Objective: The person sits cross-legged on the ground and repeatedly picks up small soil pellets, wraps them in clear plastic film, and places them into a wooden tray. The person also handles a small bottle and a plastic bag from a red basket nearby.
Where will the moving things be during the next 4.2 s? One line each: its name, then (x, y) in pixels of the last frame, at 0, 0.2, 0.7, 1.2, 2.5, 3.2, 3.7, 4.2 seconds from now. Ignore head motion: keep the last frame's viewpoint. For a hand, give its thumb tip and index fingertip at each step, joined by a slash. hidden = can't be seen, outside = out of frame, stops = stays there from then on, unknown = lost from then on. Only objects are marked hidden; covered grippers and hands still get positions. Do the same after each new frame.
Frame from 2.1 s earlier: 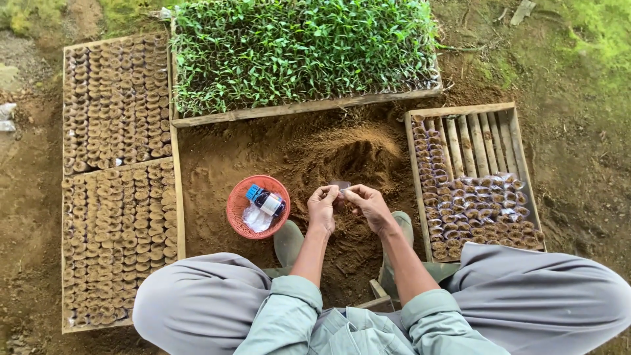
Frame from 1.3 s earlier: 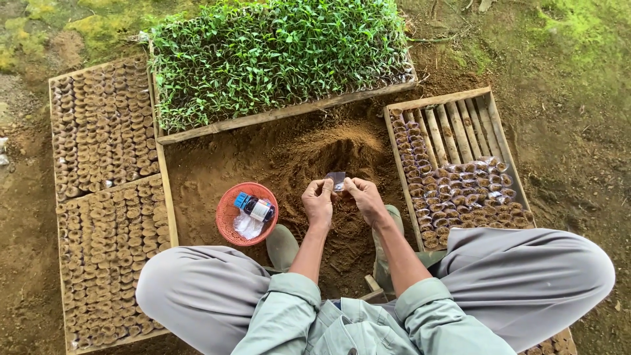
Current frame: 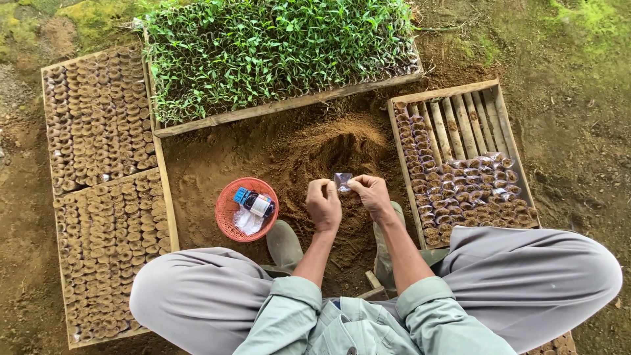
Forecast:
left hand: (328, 182)/(330, 180) (338, 186)/(343, 180) (342, 184)/(342, 188) (341, 186)/(346, 186) (342, 190)/(338, 185) (338, 189)/(340, 177) (341, 189)/(337, 175) (332, 193)/(332, 181)

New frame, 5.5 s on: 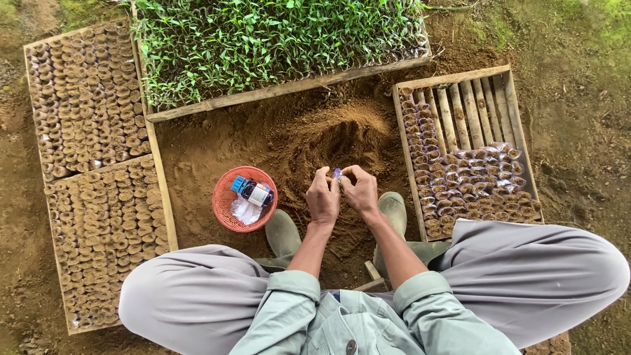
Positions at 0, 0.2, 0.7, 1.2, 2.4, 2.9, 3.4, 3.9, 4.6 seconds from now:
small clear plastic seedling bag: (337, 176) (339, 177) (335, 182) (333, 185) (331, 187) (330, 182) (330, 186) (330, 185) (317, 184)
left hand: (336, 179)/(330, 167) (337, 178)/(330, 168) (325, 173)/(330, 180) (325, 176)/(327, 182) (326, 178)/(327, 181) (321, 175)/(322, 180) (323, 176)/(324, 180) (322, 177)/(323, 182) (309, 177)/(312, 182)
right hand: (342, 178)/(340, 175) (346, 177)/(344, 174) (343, 179)/(340, 173) (339, 177)/(335, 177) (337, 181)/(334, 178) (332, 183)/(337, 178) (334, 184)/(335, 173) (340, 168)/(339, 169) (324, 195)/(327, 189)

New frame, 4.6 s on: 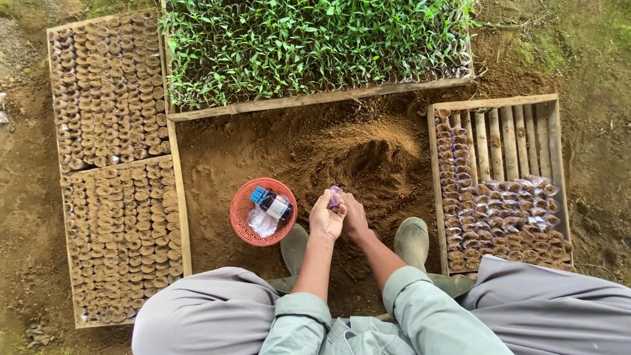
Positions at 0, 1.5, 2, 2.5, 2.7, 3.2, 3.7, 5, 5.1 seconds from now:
small clear plastic seedling bag: (334, 196) (343, 197) (347, 197) (345, 199) (347, 196) (340, 195) (345, 195) (356, 192) (356, 191)
left hand: (327, 188)/(329, 194) (333, 185)/(336, 189) (337, 185)/(340, 188) (335, 185)/(338, 193) (338, 186)/(340, 194) (341, 188)/(339, 195) (340, 189)/(343, 195) (359, 196)/(356, 196) (359, 197)/(356, 197)
right hand: (339, 205)/(342, 199) (354, 199)/(354, 201) (351, 200)/(352, 203) (352, 203)/(353, 206) (356, 200)/(356, 202) (361, 196)/(360, 199) (350, 202)/(351, 203) (363, 196)/(363, 196) (363, 197)/(363, 197)

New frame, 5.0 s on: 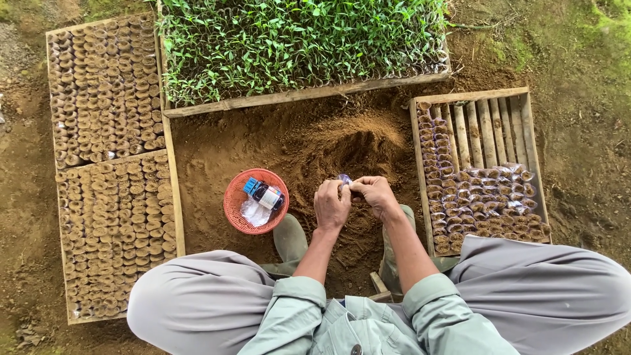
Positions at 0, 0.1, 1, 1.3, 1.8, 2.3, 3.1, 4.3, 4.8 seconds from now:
left hand: (346, 186)/(343, 186) (346, 187)/(343, 187) (340, 189)/(341, 192) (341, 188)/(342, 191) (342, 187)/(343, 189) (338, 186)/(341, 186) (333, 182)/(335, 184) (330, 179)/(326, 175) (324, 178)/(326, 172)
right hand: (349, 185)/(350, 185) (349, 186)/(350, 186) (350, 181)/(347, 182) (349, 182)/(347, 180) (348, 181)/(347, 179) (351, 181)/(351, 176) (348, 183)/(346, 177) (338, 190)/(337, 186) (348, 176)/(348, 173)

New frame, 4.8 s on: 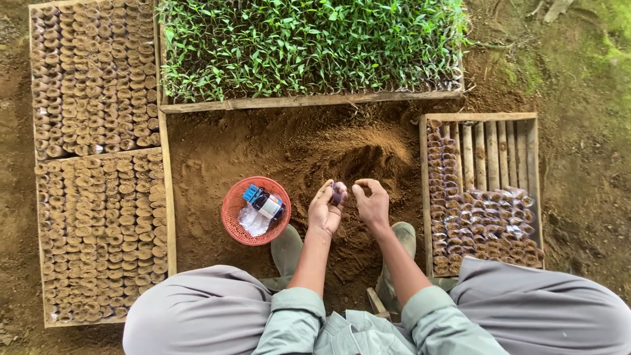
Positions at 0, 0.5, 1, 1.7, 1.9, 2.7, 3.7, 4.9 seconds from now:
left hand: (328, 187)/(330, 181) (323, 183)/(330, 175) (329, 180)/(337, 171) (333, 181)/(341, 173) (334, 182)/(342, 174) (334, 183)/(341, 177) (331, 183)/(338, 178) (327, 174)/(339, 171)
right hand: (353, 188)/(354, 184) (337, 193)/(338, 191) (369, 186)/(364, 187) (356, 202)/(346, 193) (356, 204)/(346, 195) (338, 205)/(343, 196) (363, 185)/(364, 190) (361, 181)/(357, 175)

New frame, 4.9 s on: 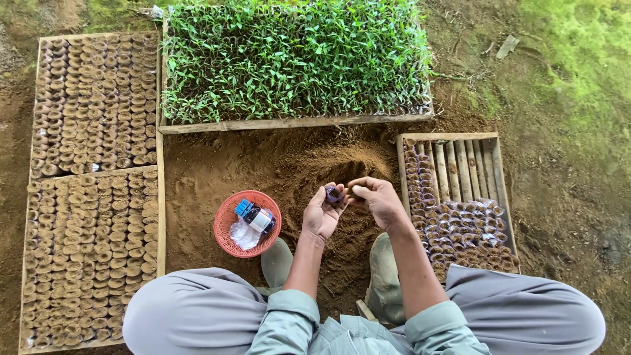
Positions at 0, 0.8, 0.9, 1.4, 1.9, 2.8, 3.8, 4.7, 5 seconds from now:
left hand: (320, 187)/(331, 183) (325, 190)/(334, 187) (324, 191)/(334, 188) (323, 189)/(335, 187) (327, 192)/(329, 198) (317, 185)/(334, 178) (319, 185)/(327, 175) stops
right hand: (354, 189)/(350, 184) (345, 198)/(335, 195) (345, 199)/(334, 194) (338, 206)/(334, 198) (341, 193)/(340, 193) (332, 215)/(336, 212) (345, 192)/(338, 182) (339, 189)/(344, 179) (331, 198)/(333, 188)

